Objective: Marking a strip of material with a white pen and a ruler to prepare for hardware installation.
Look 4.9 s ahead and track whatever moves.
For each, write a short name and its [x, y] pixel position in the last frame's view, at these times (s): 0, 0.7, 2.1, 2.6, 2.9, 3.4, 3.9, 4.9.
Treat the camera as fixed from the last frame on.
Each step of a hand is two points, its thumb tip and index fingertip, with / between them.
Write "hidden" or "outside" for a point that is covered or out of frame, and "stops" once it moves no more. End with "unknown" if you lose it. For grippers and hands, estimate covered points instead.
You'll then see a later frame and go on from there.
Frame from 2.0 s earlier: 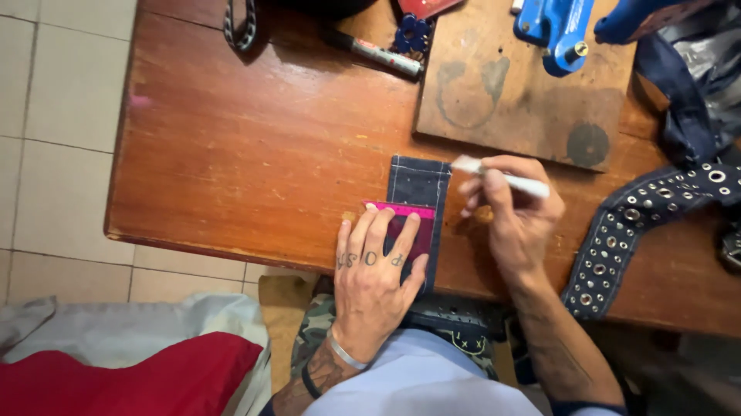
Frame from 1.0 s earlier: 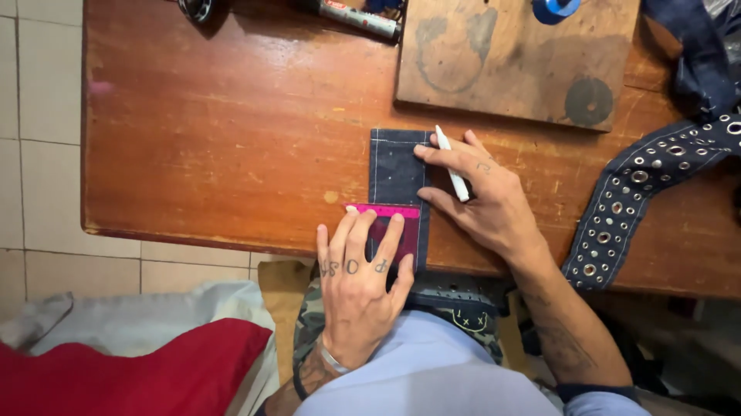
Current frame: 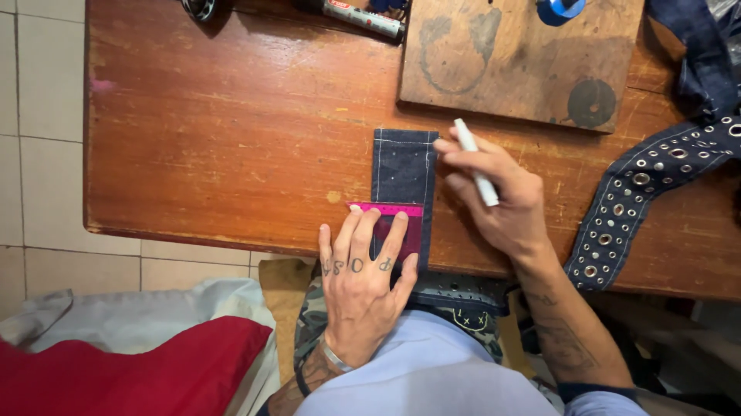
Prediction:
white marker pen: [476, 163] [441, 192] [428, 174] [417, 144] [418, 135] [430, 135] [448, 169] [457, 176]
right hand: [449, 180]/[450, 153] [434, 193]/[429, 187] [423, 192]/[406, 174] [407, 169]/[398, 148] [408, 161]/[398, 143] [413, 164]/[408, 142] [424, 194]/[423, 168] [426, 204]/[430, 173]

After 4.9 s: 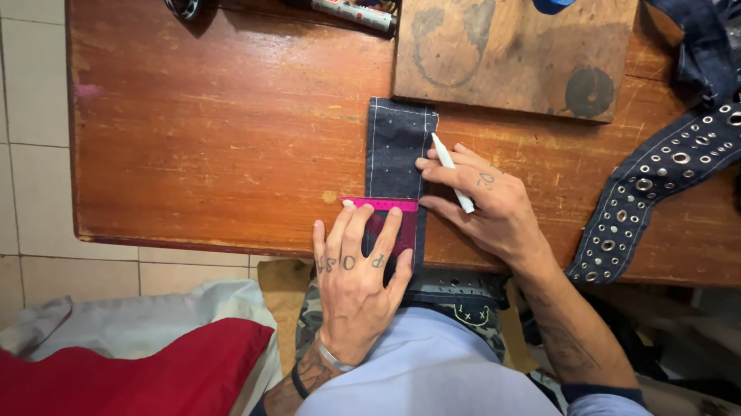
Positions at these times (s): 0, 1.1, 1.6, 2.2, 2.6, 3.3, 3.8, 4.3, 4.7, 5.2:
white marker pen: [453, 173] [429, 187] [423, 189] [446, 168] [441, 155] [438, 159] [441, 157] [470, 175] [429, 210] [424, 212]
pink triangular ruler: [387, 217] [385, 219] [383, 218] [385, 219] [384, 244] stops
left hand: [409, 257]/[397, 213] [407, 255]/[398, 212] [408, 255]/[396, 212] [407, 258]/[397, 216] [405, 279]/[395, 239] stops
right hand: [422, 202]/[425, 170] [416, 180]/[419, 182] [409, 184]/[416, 184] [432, 178]/[422, 162] [420, 179]/[417, 156] [418, 183]/[415, 161] [420, 182]/[417, 160] [464, 180]/[453, 152] [418, 208]/[420, 207] [413, 211]/[415, 208]

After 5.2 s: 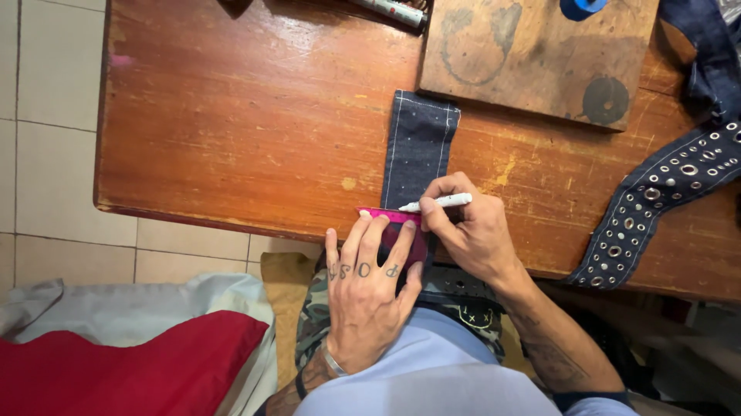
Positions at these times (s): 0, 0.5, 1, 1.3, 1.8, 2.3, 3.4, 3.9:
white marker pen: [437, 203] [493, 171] [426, 141] [427, 129] [478, 178] [482, 223] [488, 207] [488, 207]
pink triangular ruler: [399, 230] [401, 231] [397, 225] [404, 217] [410, 222] stops
left hand: [418, 267]/[411, 225] [419, 267]/[412, 225] [415, 262]/[407, 221] [425, 255]/[415, 213] [427, 259]/[422, 218] [429, 267]/[425, 221] [440, 260]/[427, 214] [439, 261]/[427, 214]
right hand: [426, 202]/[428, 200] [486, 181]/[477, 165] [425, 168]/[404, 147] [411, 162]/[401, 138] [457, 196]/[447, 186] [437, 254]/[457, 220] [438, 249]/[457, 196] [436, 249]/[457, 196]

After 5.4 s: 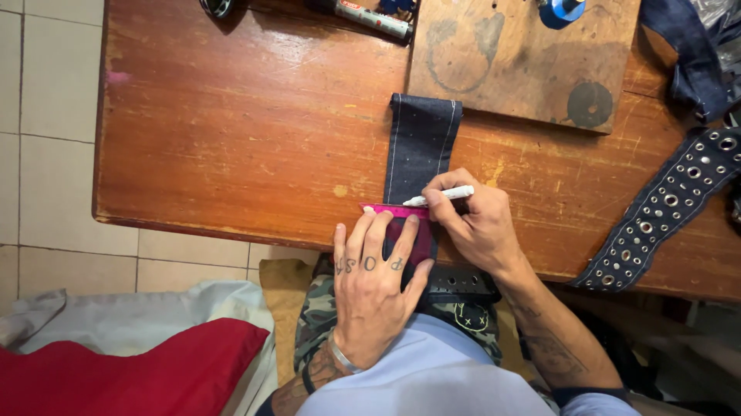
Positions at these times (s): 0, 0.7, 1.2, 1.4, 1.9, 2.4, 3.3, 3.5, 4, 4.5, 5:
white marker pen: [440, 196] [440, 180] [449, 155] [517, 249] [432, 289] [460, 191] [480, 146] stops
pink triangular ruler: [403, 226] [404, 224] [402, 223] [402, 220] [400, 214] [396, 223] [421, 210] stops
dark denim strip with white stitching and a plain end: [415, 188] [412, 191] [422, 190] [421, 186] [433, 185] [423, 191] [433, 176] stops
left hand: [429, 266]/[413, 220] [428, 264]/[415, 219] [429, 259]/[412, 215] [428, 257]/[410, 212] [417, 248]/[409, 202] [417, 262]/[406, 216] [435, 251]/[432, 206] stops
right hand: [430, 194]/[429, 193] [435, 204]/[418, 183] [432, 189]/[426, 159] [465, 262]/[487, 245] [397, 294]/[407, 298] [445, 209]/[445, 198] [453, 176]/[455, 157] stops

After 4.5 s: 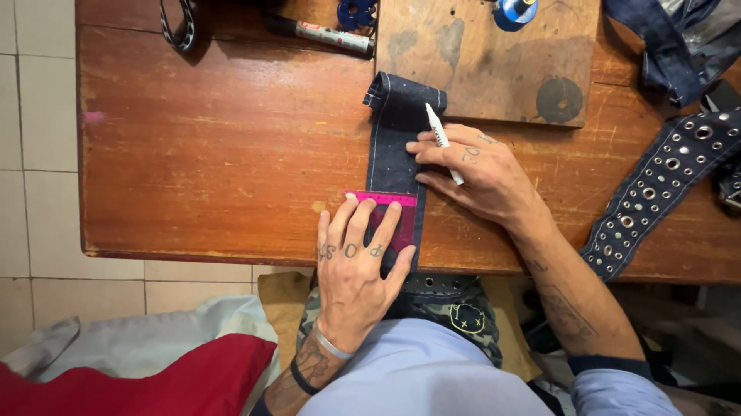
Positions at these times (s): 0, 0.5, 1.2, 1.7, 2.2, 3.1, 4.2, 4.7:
white marker pen: [443, 143] [443, 146] [426, 171] [421, 177] [460, 146] [408, 151] [463, 255] [482, 229]
pink triangular ruler: [387, 213] [387, 212] [387, 212] [387, 212] [388, 212] [382, 234] [296, 191] [257, 153]
dark denim strip with white stitching and a plain end: [395, 177] [395, 177] [395, 177] [395, 177] [395, 177] [386, 190] [382, 193] [394, 227]
left hand: [409, 251]/[397, 207] [409, 251]/[396, 208] [408, 251]/[393, 208] [408, 251]/[394, 208] [408, 251]/[396, 206] [404, 276]/[388, 233] [322, 222]/[302, 189] [345, 191]/[364, 157]
right hand: [419, 177]/[418, 153] [419, 177]/[417, 155] [422, 157]/[420, 167] [411, 165]/[414, 171] [458, 142]/[451, 142] [406, 188]/[392, 163] [408, 280]/[442, 247] [436, 271]/[468, 251]

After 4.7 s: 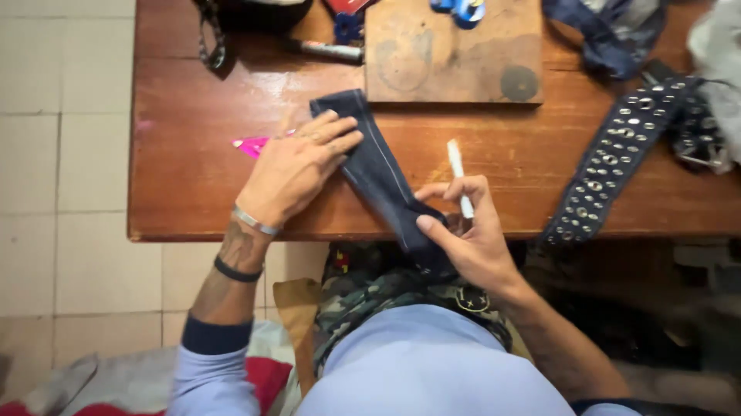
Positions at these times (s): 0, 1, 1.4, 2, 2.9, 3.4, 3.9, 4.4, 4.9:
white marker pen: [460, 179] [652, 58] [492, 159] [513, 153] [494, 154] [491, 157] [479, 163] [448, 156] [432, 169]
pink triangular ruler: [266, 150] [266, 150] [266, 150] [266, 150] [227, 205] [273, 180] [361, 190] [370, 201] [370, 206]
dark denim strip with white stitching and a plain end: [388, 191] [466, 153] [437, 164] [437, 166] [440, 163] [438, 163] stops
left hand: [345, 155]/[359, 127] [324, 192]/[317, 169] [287, 214]/[299, 212] [234, 160]/[244, 136] [250, 247]/[225, 195] [249, 193]/[241, 172] [370, 207]/[357, 173] [372, 216]/[372, 177] [372, 216]/[369, 181]
right hand: [425, 221]/[450, 199] [598, 135]/[640, 98] [465, 189]/[474, 168] [475, 173]/[487, 161] [468, 179]/[470, 165] [466, 183]/[467, 168] [448, 182]/[453, 169] [422, 187]/[422, 164] [406, 204]/[408, 174]

